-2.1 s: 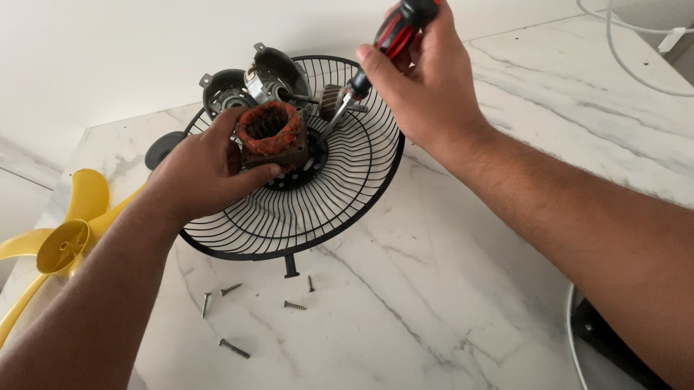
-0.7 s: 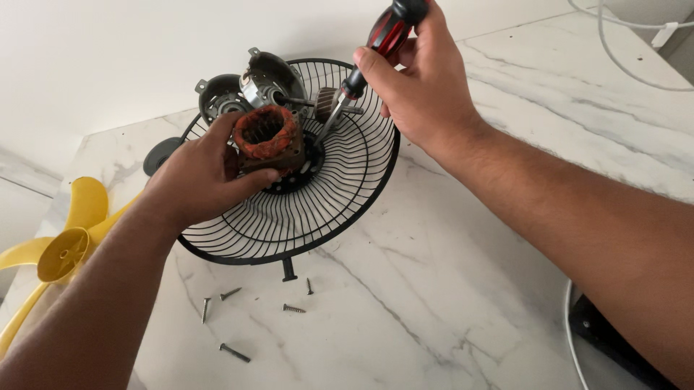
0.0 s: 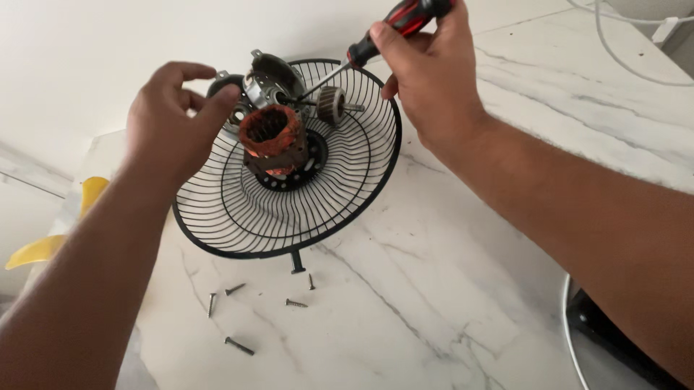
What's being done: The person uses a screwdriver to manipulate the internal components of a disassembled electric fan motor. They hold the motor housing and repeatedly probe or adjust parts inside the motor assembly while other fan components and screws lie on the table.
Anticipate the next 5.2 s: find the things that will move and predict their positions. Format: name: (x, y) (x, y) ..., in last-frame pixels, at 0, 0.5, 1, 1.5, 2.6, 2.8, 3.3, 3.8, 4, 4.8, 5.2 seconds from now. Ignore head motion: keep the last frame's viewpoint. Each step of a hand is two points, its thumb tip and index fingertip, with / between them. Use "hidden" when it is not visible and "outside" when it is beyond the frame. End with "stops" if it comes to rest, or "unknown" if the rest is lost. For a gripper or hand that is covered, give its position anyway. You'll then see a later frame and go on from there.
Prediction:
red and black screwdriver: (371, 46) (370, 51) (372, 41) (377, 40) (379, 47) (377, 47) (378, 48) (379, 48) (378, 47) (381, 47) (399, 58)
grey slotted motor cover: (273, 79) (281, 78) (255, 51) (209, 62) (269, 129) (265, 127) (265, 127) (264, 126) (266, 128) (266, 129) (263, 137)
copper-wound stator: (273, 140) (273, 140) (273, 140) (273, 140) (273, 140) (273, 140) (273, 140) (273, 140) (273, 140) (273, 140) (295, 169)
left hand: (229, 100)/(205, 82) (292, 99)/(260, 104) (246, 86)/(217, 69) (216, 107)/(177, 82) (282, 172)/(240, 108) (267, 165)/(240, 107) (257, 165)/(239, 114) (275, 157)/(243, 101) (272, 163)/(249, 103) (266, 166)/(252, 108) (291, 169)/(242, 107)
right hand: (380, 27)/(409, 2) (371, 40)/(399, 11) (375, 29)/(406, 1) (393, 19)/(420, 8) (395, 21)/(412, 8) (394, 20)/(410, 6) (394, 21)/(408, 7) (395, 20)/(409, 6) (394, 23)/(406, 10) (396, 19)/(411, 3) (429, 3)/(435, 12)

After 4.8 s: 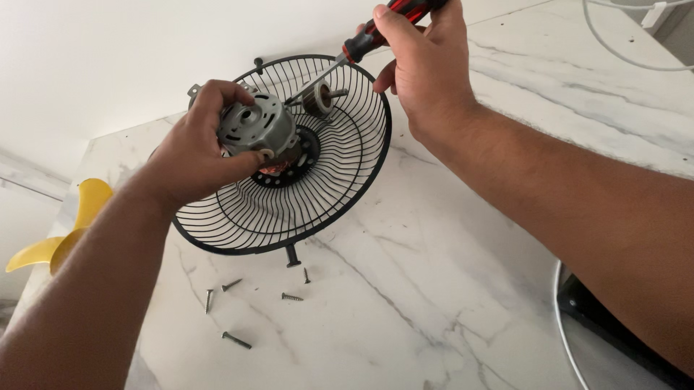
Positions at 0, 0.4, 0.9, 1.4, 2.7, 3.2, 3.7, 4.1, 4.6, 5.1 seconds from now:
red and black screwdriver: (369, 39) (387, 50) (366, 60) (363, 61) (360, 67) (364, 60) (358, 57) (354, 55) stops
copper-wound stator: (279, 160) (288, 164) (289, 161) (293, 162) (285, 165) hidden hidden hidden hidden hidden
left hand: (258, 161)/(243, 103) (283, 164)/(233, 102) (269, 169)/(233, 102) (276, 171)/(235, 107) (276, 168)/(223, 112) stops
right hand: (382, 10)/outside outside/(423, 2) (391, 9)/(395, 10) (392, 16)/(393, 13) (371, 10)/(376, 31) (376, 19)/(381, 36) (359, 24)/(377, 29) (369, 28)/(367, 20) (366, 32)/(363, 13) (364, 24)/(371, 17)

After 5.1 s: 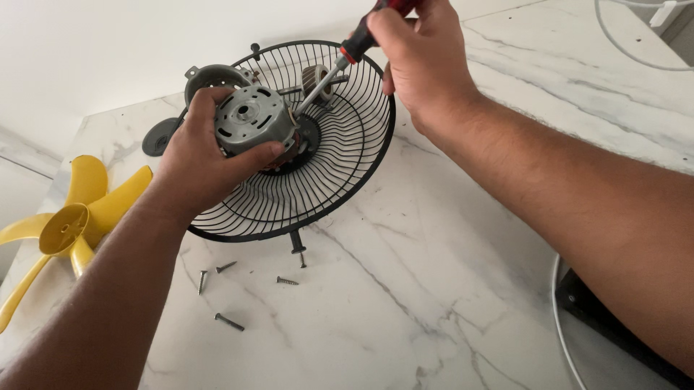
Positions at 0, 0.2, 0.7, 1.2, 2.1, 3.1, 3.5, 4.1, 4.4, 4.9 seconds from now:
red and black screwdriver: (361, 43) (364, 44) (366, 46) (370, 51) (374, 66) (378, 76) stops
left hand: (279, 155)/(227, 97) (280, 154)/(228, 96) (279, 154)/(226, 98) (281, 156)/(234, 102) (281, 158)/(232, 102) (283, 158)/(235, 102) (284, 161)/(233, 104) (290, 165)/(232, 108) (289, 165)/(230, 110) (287, 163)/(229, 114)
right hand: (374, 16)/(381, 8) (369, 14)/outside (389, 11)/outside (398, 12)/outside (403, 27)/(406, 33) (416, 22)/(408, 62) (393, 37)/(426, 27) (423, 37)/(421, 31) (407, 31)/(426, 45) (411, 26)/(427, 38)

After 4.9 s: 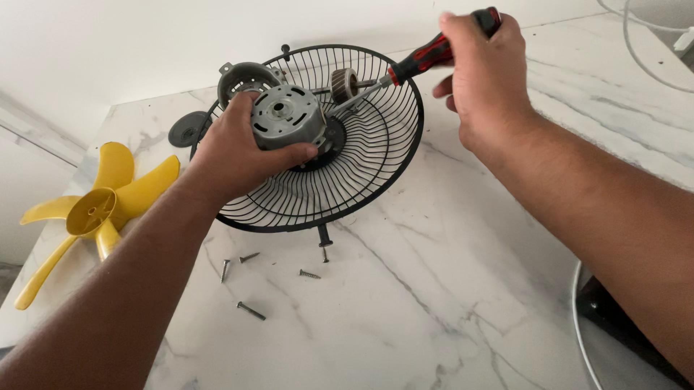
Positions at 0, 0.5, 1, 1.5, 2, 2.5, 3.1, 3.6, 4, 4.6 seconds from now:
left hand: (313, 156)/(254, 103) (312, 160)/(255, 103) (311, 165)/(253, 98) (312, 166)/(256, 98) (308, 161)/(252, 97) (311, 163)/(263, 88) (310, 165)/(285, 77) (305, 171)/(289, 78) stops
right hand: (450, 22)/(463, 35) (451, 33)/(460, 35) (451, 37)/(455, 23) (450, 30)/(457, 16) (453, 33)/(457, 12) (441, 26)/(455, 23) (446, 37)/(444, 21) (422, 21)/(445, 21) (429, 20)/(437, 22) (435, 18)/(444, 22)

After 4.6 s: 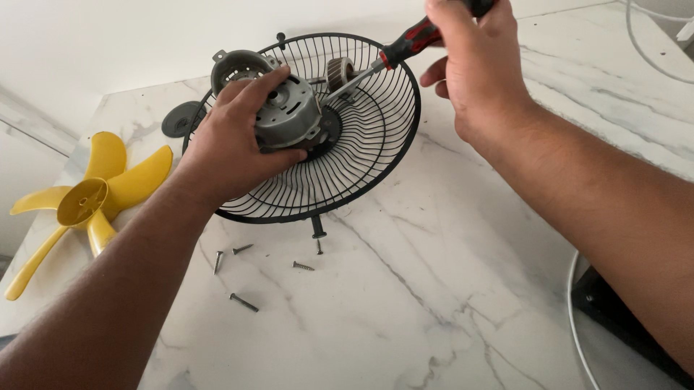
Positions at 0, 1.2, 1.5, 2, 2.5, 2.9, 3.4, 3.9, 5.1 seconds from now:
left hand: (300, 161)/(283, 67) (300, 160)/(283, 68) (301, 159)/(281, 69) (299, 160)/(276, 71) (301, 156)/(261, 80) (299, 156)/(264, 78) (302, 159)/(263, 72) stops
right hand: (437, 2)/(447, 7) (429, 6)/(448, 14) (447, 6)/outside (448, 7)/(449, 11) (456, 10)/(449, 1) outside/(438, 28) (424, 19)/(430, 31) (427, 11)/(434, 21) (438, 16)/(440, 18)

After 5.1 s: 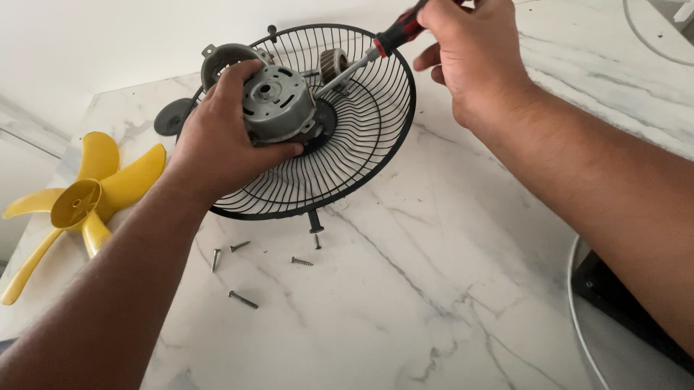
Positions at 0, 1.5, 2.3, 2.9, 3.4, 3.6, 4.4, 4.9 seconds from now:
red and black screwdriver: (397, 35) (403, 53) (401, 65) (400, 74) (399, 63) (400, 65) (396, 63) (395, 63)
right hand: (428, 5)/(431, 7) (430, 1)/(446, 23) (447, 18)/(438, 31) (455, 31)/(446, 41) (445, 13)/(442, 33) (455, 5)/(445, 39) (456, 4)/(444, 26) (461, 16)/(441, 13)

